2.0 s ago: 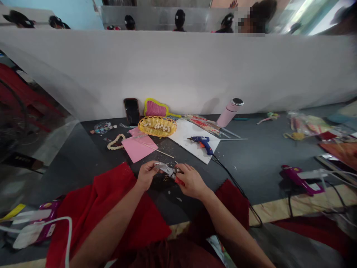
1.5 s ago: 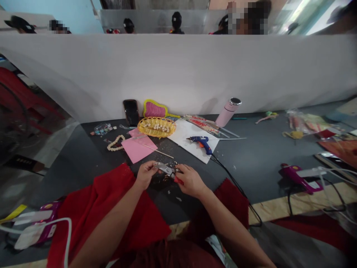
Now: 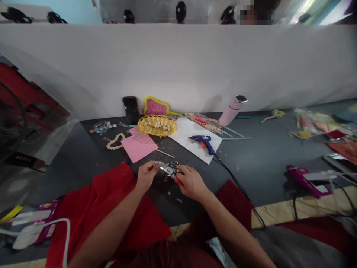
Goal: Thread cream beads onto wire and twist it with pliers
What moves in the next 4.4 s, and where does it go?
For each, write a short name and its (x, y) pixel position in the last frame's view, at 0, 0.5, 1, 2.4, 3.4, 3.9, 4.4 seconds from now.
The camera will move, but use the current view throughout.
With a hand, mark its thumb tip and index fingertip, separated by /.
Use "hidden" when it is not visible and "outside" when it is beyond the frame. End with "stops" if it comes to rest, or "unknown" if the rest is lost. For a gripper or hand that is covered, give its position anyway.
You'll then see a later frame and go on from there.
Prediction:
red-handled cutting pliers: (173, 174) (174, 174) (174, 175) (174, 174) (189, 158) (193, 162) (193, 162)
short thin wooden stick: (157, 165) (156, 165) (157, 165) (157, 167) (164, 166) (170, 172) (170, 170)
left hand: (160, 166)/(161, 166) (160, 166)/(161, 166) (161, 167)/(162, 169) (159, 169)/(159, 168) (164, 168)/(165, 168) (170, 176)/(172, 176) (169, 173)/(172, 173)
right hand: (180, 181)/(177, 179) (181, 181)/(178, 179) (181, 181)/(178, 181) (181, 180)/(177, 179) (185, 164)/(182, 161) (174, 173)/(171, 172) (173, 174)/(170, 169)

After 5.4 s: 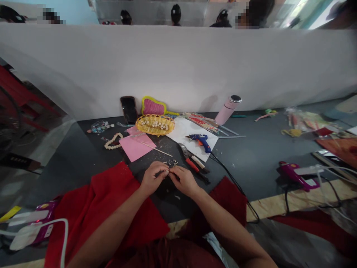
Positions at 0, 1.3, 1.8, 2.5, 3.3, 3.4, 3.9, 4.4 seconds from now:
red-handled cutting pliers: (190, 160) (193, 149) (183, 159) (172, 169) stops
short thin wooden stick: (168, 170) (156, 159) (156, 158) (152, 155) (154, 156) stops
left hand: (167, 172)/(170, 172) (155, 161)/(159, 163) (155, 159)/(158, 159) (152, 156)/(155, 159) (154, 158)/(156, 159) stops
right hand: (171, 174)/(169, 175) (191, 156)/(191, 154) (184, 170)/(179, 163) (180, 176)/(172, 172) (176, 176)/(171, 172) (176, 176)/(171, 172) (175, 176)/(171, 173) (175, 175)/(173, 176)

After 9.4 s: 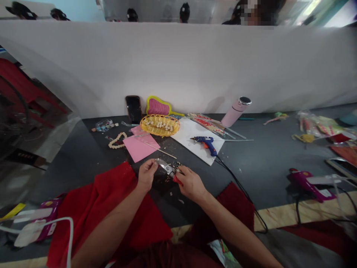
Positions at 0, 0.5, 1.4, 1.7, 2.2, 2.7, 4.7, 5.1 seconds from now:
red-handled cutting pliers: (173, 173) (177, 174) (175, 173) (175, 173) (174, 174) (185, 163) (186, 160) (186, 160)
short thin wooden stick: (156, 161) (159, 164) (158, 161) (158, 162) (158, 162) (161, 163) (165, 163) (166, 164)
left hand: (158, 163)/(159, 166) (161, 165)/(161, 168) (160, 163)/(160, 164) (160, 163)/(161, 164) (160, 163)/(160, 166) (160, 163)/(162, 165) (165, 164)/(167, 166) (165, 164)/(167, 166)
right hand: (180, 180)/(177, 179) (185, 181)/(179, 180) (180, 180)/(177, 178) (179, 181)/(177, 178) (181, 180)/(178, 181) (186, 169)/(186, 166) (154, 121)/(151, 119) (153, 121)/(150, 121)

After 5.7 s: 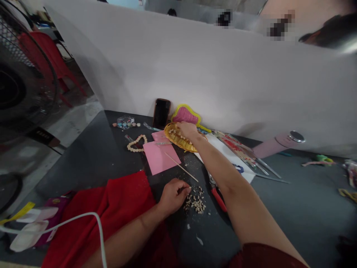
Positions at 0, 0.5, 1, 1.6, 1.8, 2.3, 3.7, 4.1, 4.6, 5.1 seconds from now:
short thin wooden stick: (189, 187) (189, 187) (190, 187) (191, 188) (193, 190) (192, 190) (193, 191) (199, 200) (199, 202) (199, 205)
cream bead: hidden hidden hidden hidden hidden (204, 193) (196, 196) (202, 202) (201, 203) (202, 208)
left hand: (189, 188)/(190, 191) (190, 188)/(190, 191) (190, 187)/(190, 189) (191, 189)/(191, 189) (192, 191)/(191, 190) (188, 189)/(190, 189) (192, 192)/(192, 191) (199, 203)/(199, 203) (201, 207)/(201, 208) (201, 210)/(200, 212)
right hand: (180, 129)/(178, 129) (181, 129)/(180, 129) (181, 127)/(180, 126) (206, 196)/(202, 195) (210, 195)/(203, 192) (211, 198)/(204, 194) (198, 200)/(195, 200) (206, 204)/(203, 204) (205, 208)/(201, 202) (205, 211)/(200, 206)

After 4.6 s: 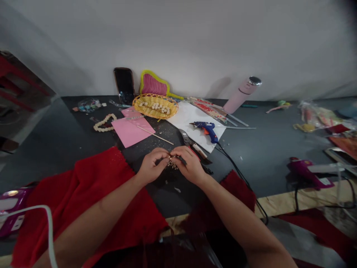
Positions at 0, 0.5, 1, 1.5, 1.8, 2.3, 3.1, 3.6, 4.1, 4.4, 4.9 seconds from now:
right hand: (174, 159)/(170, 155) (174, 160)/(168, 157) (174, 160)/(169, 158) (174, 160)/(170, 158) (175, 159)/(171, 159) (175, 160)/(170, 160) (174, 157)/(173, 160) stops

